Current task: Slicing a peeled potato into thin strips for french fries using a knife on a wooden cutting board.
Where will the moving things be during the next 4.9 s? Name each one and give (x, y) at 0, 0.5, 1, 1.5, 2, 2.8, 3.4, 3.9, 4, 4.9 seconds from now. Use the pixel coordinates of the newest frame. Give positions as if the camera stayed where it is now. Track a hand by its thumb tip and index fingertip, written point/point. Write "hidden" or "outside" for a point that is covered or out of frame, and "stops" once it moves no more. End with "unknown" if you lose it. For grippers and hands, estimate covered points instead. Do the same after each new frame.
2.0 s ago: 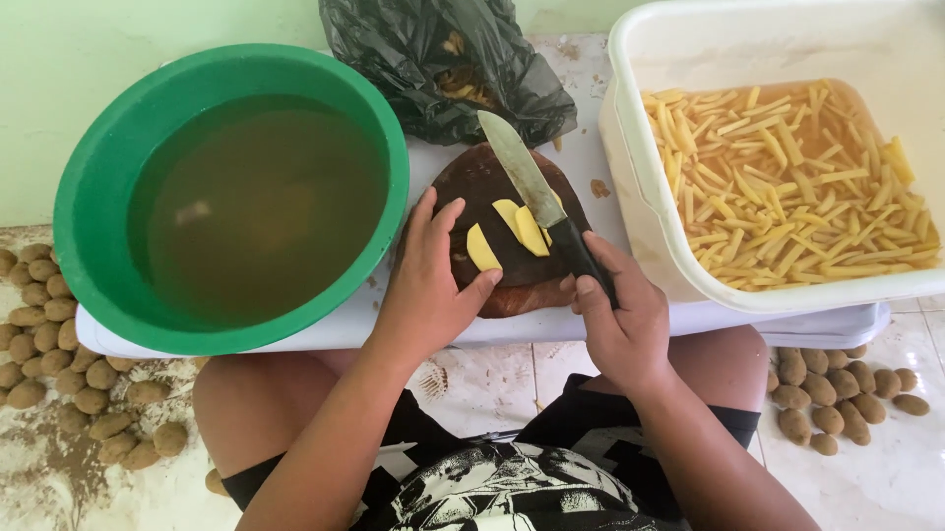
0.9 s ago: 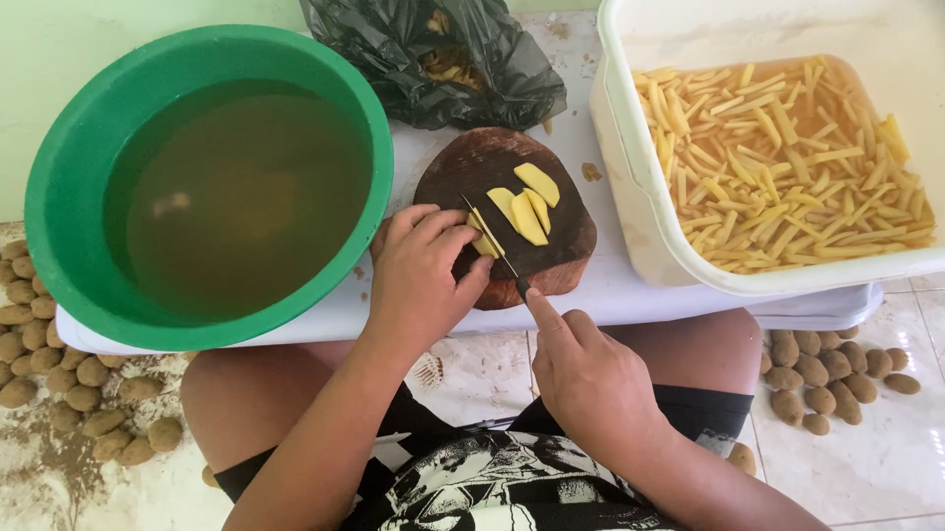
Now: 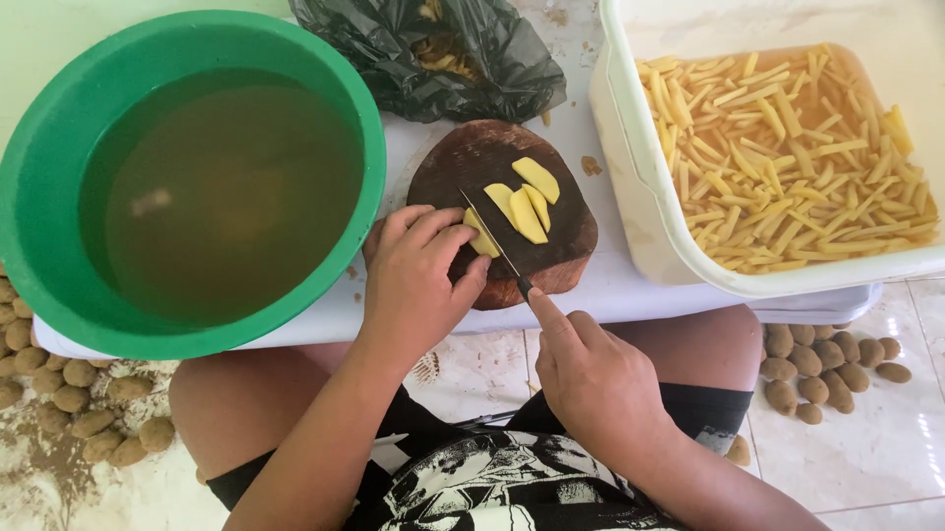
kitchen knife with black handle: (506, 258) (506, 257) (503, 258) (501, 257) (518, 257) (502, 263) (502, 263) (506, 263) (508, 262) (528, 260)
right hand: (556, 334)/(539, 293) (554, 334)/(537, 294) (552, 335)/(536, 296) (563, 342)/(533, 295) (554, 331)/(548, 282) (550, 339)/(534, 298) (557, 344)/(533, 299) (552, 339)/(543, 289) (552, 338)/(543, 290) (564, 334)/(560, 278)

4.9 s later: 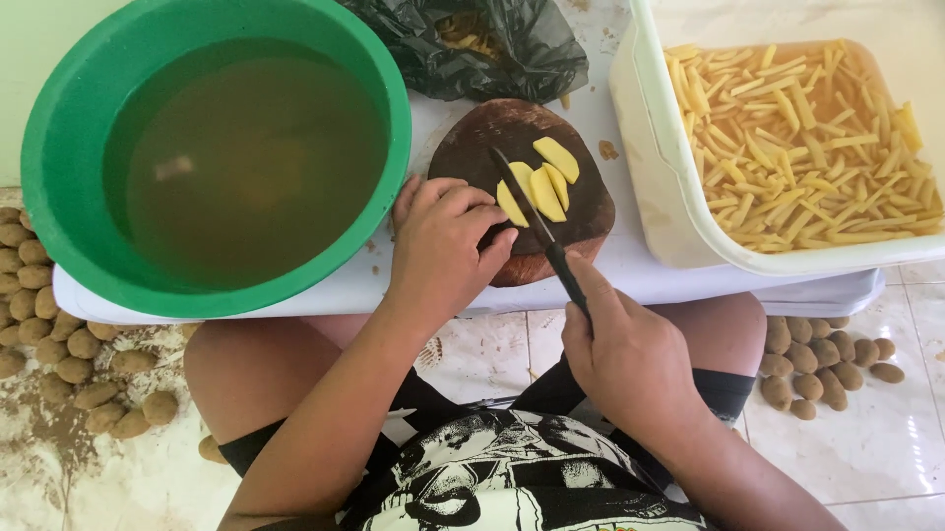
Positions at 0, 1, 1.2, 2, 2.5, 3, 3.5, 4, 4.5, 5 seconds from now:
kitchen knife with black handle: (545, 236) (605, 212) (580, 226) (541, 240) (526, 238) (523, 241) (521, 240) (529, 242) (524, 240) (521, 245)
thick potato slice: (546, 195) (546, 191) (487, 192) (498, 209) stops
left hand: (509, 231)/(503, 221) (568, 216)/(529, 172) (507, 219)/(475, 171) (514, 230)/(482, 183) (496, 225)/(486, 207) (495, 224)/(485, 210) (496, 226)/(483, 213) (496, 227)/(488, 203) (495, 229)/(487, 210) (494, 227)/(481, 213)
right hand: (577, 309)/(575, 255) (634, 295)/(648, 242) (613, 305)/(614, 252) (577, 302)/(568, 259) (570, 311)/(555, 268) (575, 314)/(552, 271) (570, 317)/(549, 273) (576, 319)/(560, 271) (571, 312)/(555, 272) (568, 318)/(548, 275)

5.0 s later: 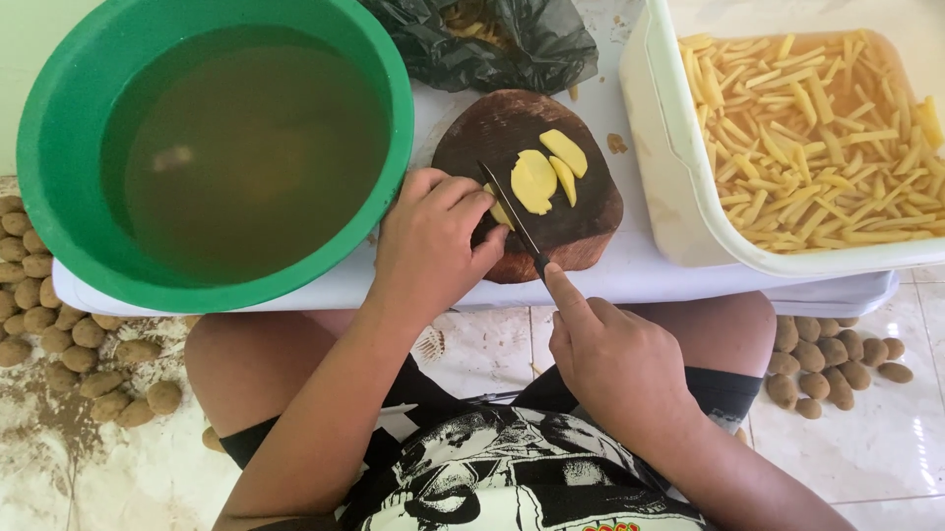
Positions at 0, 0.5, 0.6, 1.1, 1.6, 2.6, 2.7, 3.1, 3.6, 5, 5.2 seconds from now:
kitchen knife with black handle: (527, 240) (535, 236) (535, 235) (529, 243) (524, 242) (533, 231) (541, 226) (558, 236) (573, 224) (566, 236) (563, 237)
thick potato slice: (499, 208) (499, 206) (498, 207) (496, 208) (495, 208) (503, 196) (509, 192) (527, 202) (514, 210) (512, 199) (517, 203)
left hand: (499, 222)/(486, 208) (500, 221)/(492, 205) (500, 222)/(492, 204) (492, 221)/(488, 211) (493, 220)/(484, 210) (494, 219)/(494, 203) (496, 218)/(495, 201) (491, 205)/(535, 179) (501, 199)/(511, 199) (491, 210)/(504, 187) (500, 207)/(513, 189)
right hand: (574, 316)/(555, 271) (575, 317)/(572, 260) (573, 314)/(567, 261) (569, 317)/(561, 269) (564, 318)/(554, 271) (605, 315)/(571, 262) (616, 311)/(580, 258) (619, 294)/(594, 262) (632, 288)/(615, 247) (615, 308)/(591, 256) (611, 310)/(589, 257)

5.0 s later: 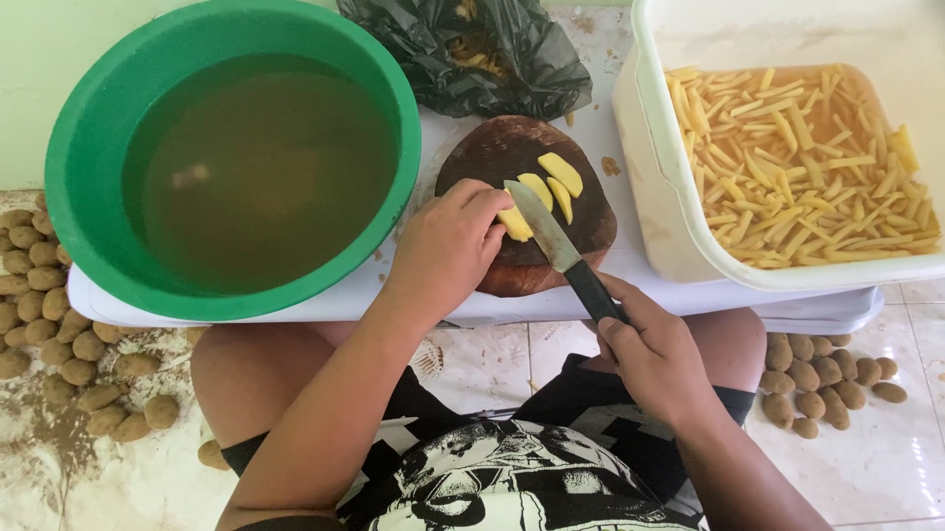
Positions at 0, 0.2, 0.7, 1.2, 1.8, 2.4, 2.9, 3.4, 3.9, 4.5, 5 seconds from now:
kitchen knife with black handle: (564, 255) (562, 256) (558, 264) (562, 267) (557, 265) (556, 266) (700, 226) (866, 191) (862, 204) (863, 197) (850, 194)
thick potato slice: (514, 220) (518, 223) (516, 225) (516, 225) (521, 219) (514, 218) (651, 130) hidden hidden hidden hidden
left hand: (493, 230)/(506, 209) (502, 227)/(514, 211) (497, 237)/(513, 210) (496, 235)/(515, 207) (512, 223)/(526, 202) (496, 220)/(513, 205) (497, 228)/(507, 214) (511, 233)/(520, 219) (523, 208)/(532, 189) (538, 231)/(542, 164) (527, 199)/(534, 190)
right hand: (611, 324)/(587, 274) (608, 326)/(586, 275) (609, 333)/(587, 281) (614, 334)/(593, 280) (606, 327)/(583, 273) (607, 326)/(575, 277) (774, 329)/(738, 255) (901, 262)/(913, 211) (903, 273)/(903, 226) (900, 274)/(906, 227) (879, 316)/(893, 248)

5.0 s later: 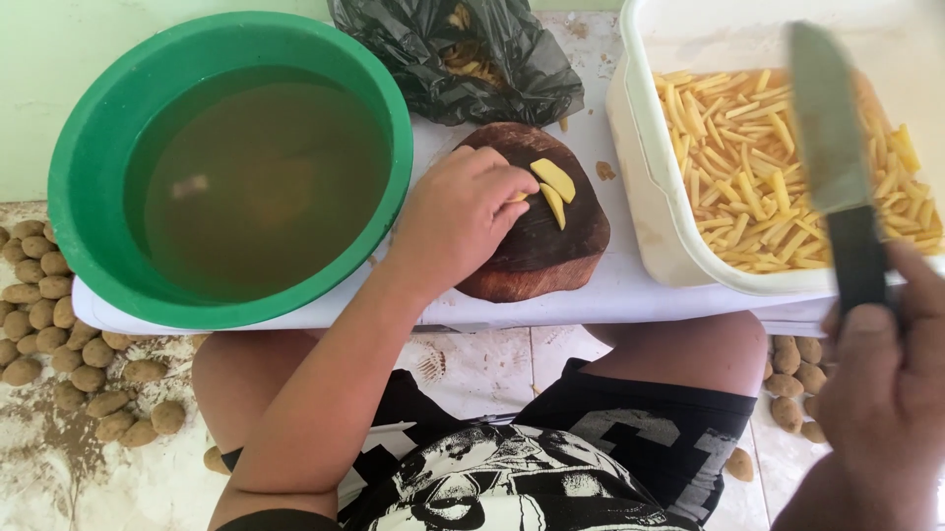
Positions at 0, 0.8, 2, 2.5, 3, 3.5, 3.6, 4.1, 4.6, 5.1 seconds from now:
kitchen knife with black handle: (845, 192) (577, 241) (545, 250) (542, 249) (539, 250) (541, 250) (541, 249) (541, 248) (549, 245) (540, 250)
half-moon potato slice: (518, 196) (518, 218) (516, 217) (517, 214) (518, 213) (520, 213) (520, 213) (517, 215) stops
left hand: (519, 201)/(526, 192) (488, 211)/(504, 212) (520, 233)/(502, 228) (517, 237)/(502, 225) (519, 231)/(500, 228) (520, 234)/(504, 225) (522, 232)/(504, 225) (520, 231)/(504, 227) (519, 239)/(504, 222) (513, 234)/(500, 228)
right hand: (875, 316)/(889, 246) (609, 311)/(614, 265) (604, 320)/(579, 280) (602, 321)/(575, 281) (601, 323)/(574, 282) (600, 322)/(577, 280) (601, 325)/(575, 281) (598, 328)/(575, 282) (586, 313)/(576, 269) (587, 321)/(571, 280)

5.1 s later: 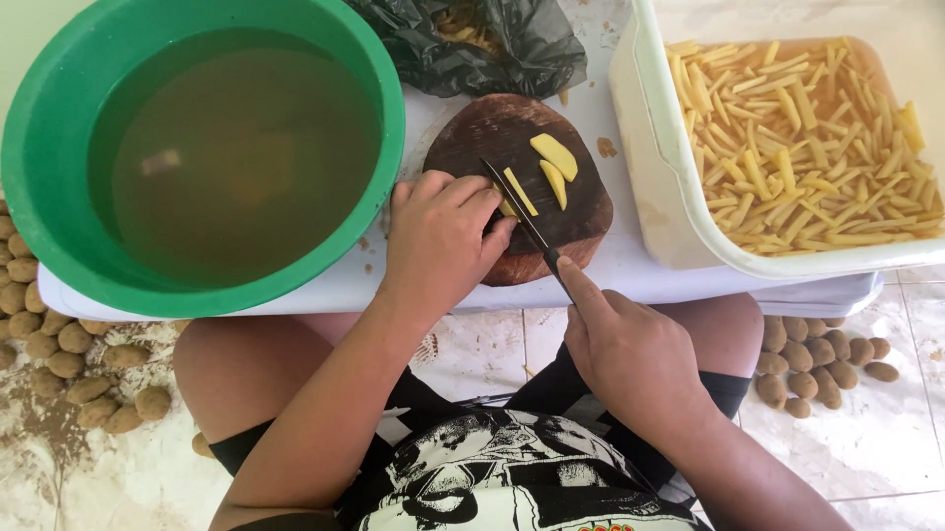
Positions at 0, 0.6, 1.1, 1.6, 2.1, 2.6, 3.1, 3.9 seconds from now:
kitchen knife with black handle: (536, 235) (544, 234) (533, 236) (534, 234) (543, 234) (556, 214) (561, 236) (627, 216)
left hand: (508, 218)/(495, 211) (511, 218)/(492, 216) (504, 219)/(494, 213) (504, 215)/(494, 212) (505, 215)/(492, 216) (507, 207)/(499, 202) (501, 199)/(513, 202) (554, 167)/(555, 180)
right hand: (584, 308)/(569, 265) (585, 308)/(581, 251) (579, 309)/(565, 260) (578, 311)/(567, 257) (584, 309)/(581, 248) (623, 285)/(600, 244) (603, 300)/(600, 257) (661, 286)/(665, 245)

